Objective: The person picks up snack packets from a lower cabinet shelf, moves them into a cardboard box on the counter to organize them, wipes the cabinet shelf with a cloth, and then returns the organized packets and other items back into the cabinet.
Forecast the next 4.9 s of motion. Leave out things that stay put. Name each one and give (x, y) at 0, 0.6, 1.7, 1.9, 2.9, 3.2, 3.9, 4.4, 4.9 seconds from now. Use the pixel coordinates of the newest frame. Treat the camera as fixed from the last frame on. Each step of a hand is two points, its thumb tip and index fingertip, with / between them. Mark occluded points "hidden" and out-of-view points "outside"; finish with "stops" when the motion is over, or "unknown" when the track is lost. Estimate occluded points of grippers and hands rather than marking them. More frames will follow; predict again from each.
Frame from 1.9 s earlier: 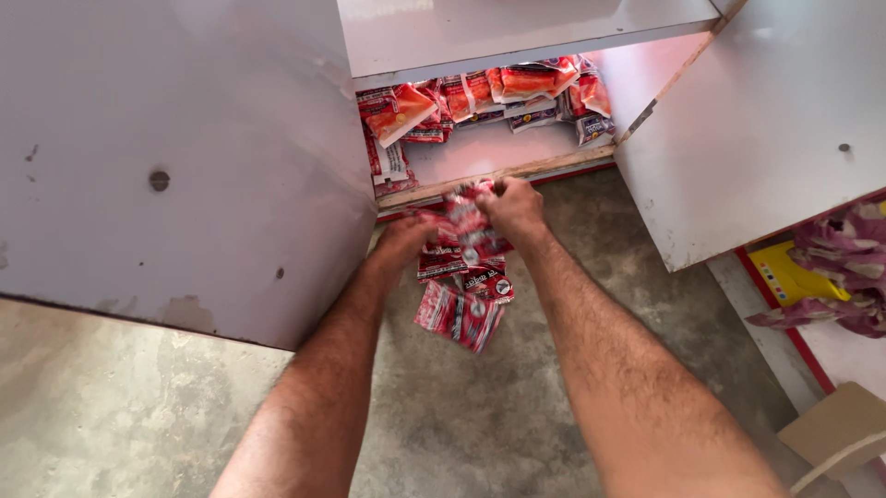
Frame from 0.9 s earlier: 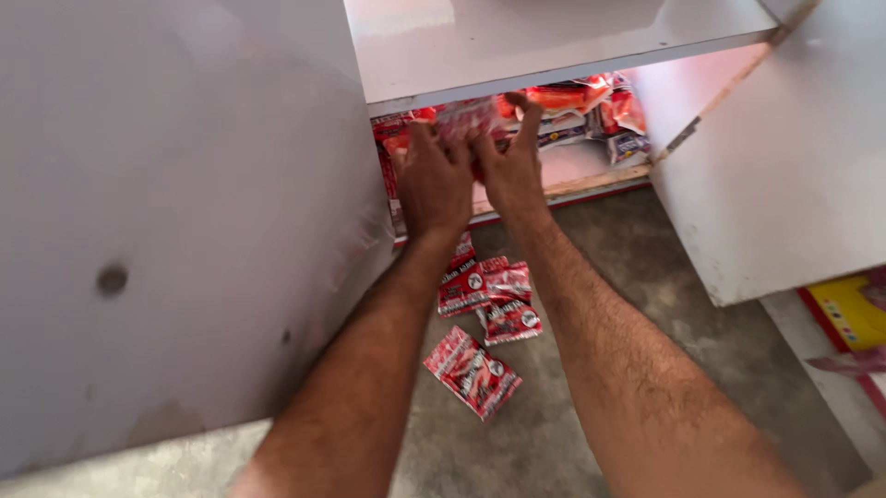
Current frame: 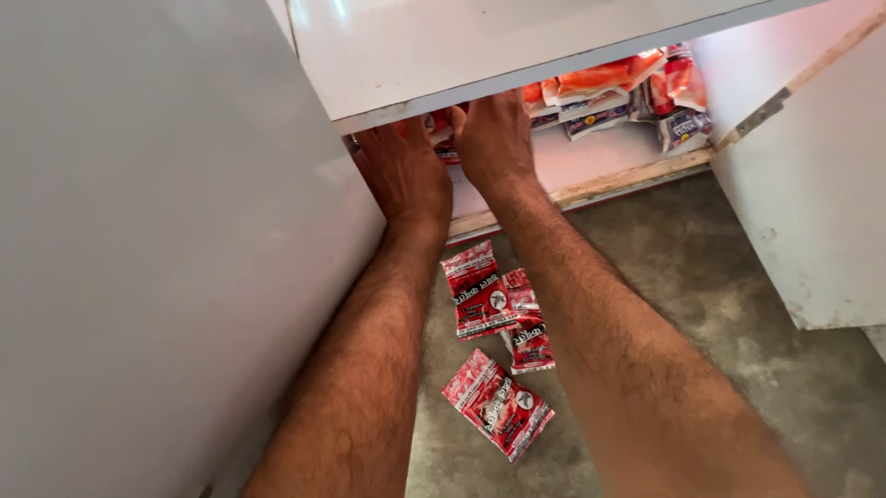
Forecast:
bunch of red snack packets: (440, 133) (445, 138) (468, 141) stops
small bunch of red snack packets: (476, 290) (476, 290) (485, 297) (486, 296) (473, 303) (471, 309) (471, 251) (470, 188) (455, 158)
left hand: (426, 146)/(410, 108) (433, 182)/(429, 118) (463, 295)/(485, 250) (469, 312)/(487, 253) (455, 296)/(449, 291) (476, 339)/(462, 309) (460, 252)/(461, 240) (434, 159)/(434, 154) (452, 167)/(399, 147)
right hand: (456, 106)/(472, 86) (459, 136)/(445, 99) (498, 307)/(499, 261) (508, 320)/(499, 255) (474, 312)/(468, 240) (474, 321)/(459, 243) (475, 286)/(498, 183) (453, 240)/(523, 143) (462, 191)/(497, 140)

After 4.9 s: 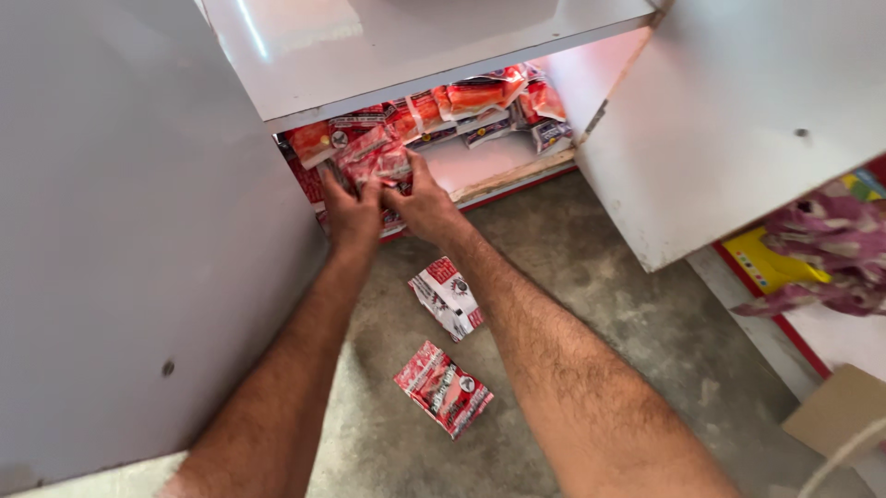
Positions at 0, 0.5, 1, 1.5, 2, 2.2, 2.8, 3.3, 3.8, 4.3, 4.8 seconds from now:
small bunch of red snack packets: (374, 166) (355, 165) (351, 168) (351, 169) (354, 173) stops
red and white snack packet: (447, 296) (447, 296) (447, 296) (447, 296) (447, 296) (447, 296) (434, 244) (431, 297) (409, 327) (392, 304) (403, 264)
red snack packet: (443, 389) (443, 389) (443, 389) (443, 389) (443, 389) (443, 389) (443, 389) (443, 389) (443, 389) (431, 371) (403, 229)
red snack packet: hidden hidden (438, 145) (422, 154) (429, 166) stops
left hand: (370, 170)/(323, 158) (373, 194)/(346, 166) (367, 205)/(365, 179) (367, 201)/(363, 179) (379, 209)/(378, 198) (387, 233)/(389, 212) (424, 237)/(414, 206) (425, 270)/(421, 267) (422, 304)/(428, 281) (396, 285)/(403, 275) (382, 238)/(383, 214)
right hand: (379, 188)/(405, 147) (379, 196)/(388, 158) (404, 180)/(414, 159) (416, 207)/(413, 168) (426, 236)/(443, 214) (433, 305)/(430, 244) (426, 243)/(436, 218) (427, 324)/(434, 263) (411, 415)/(421, 299) (432, 364)/(423, 298) (412, 208)/(424, 191)

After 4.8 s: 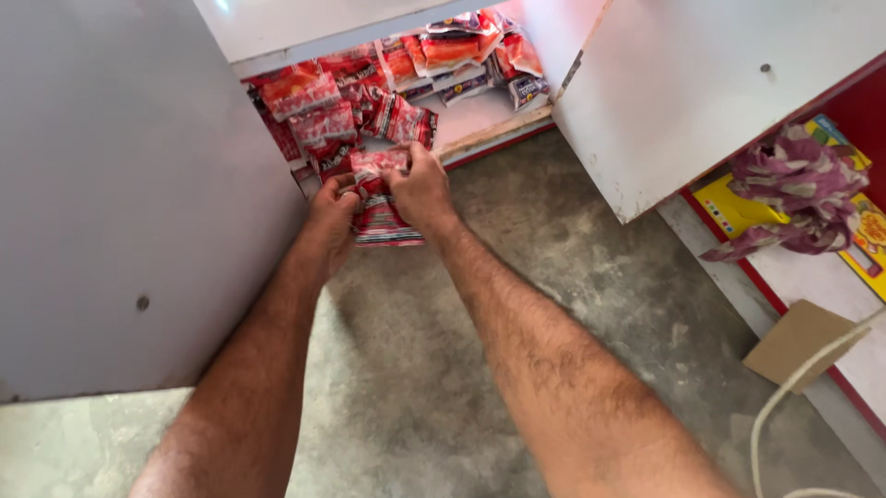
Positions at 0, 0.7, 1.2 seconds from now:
red and white snack packet: (383, 221) (328, 138) (294, 134)
red snack packet: (382, 190) (313, 113) (288, 120)
left hand: (362, 199)/(362, 174) (312, 141)/(318, 131) (309, 138)/(322, 132)
right hand: (390, 166)/(402, 149) (306, 72)/(337, 45) (310, 119)/(308, 95)

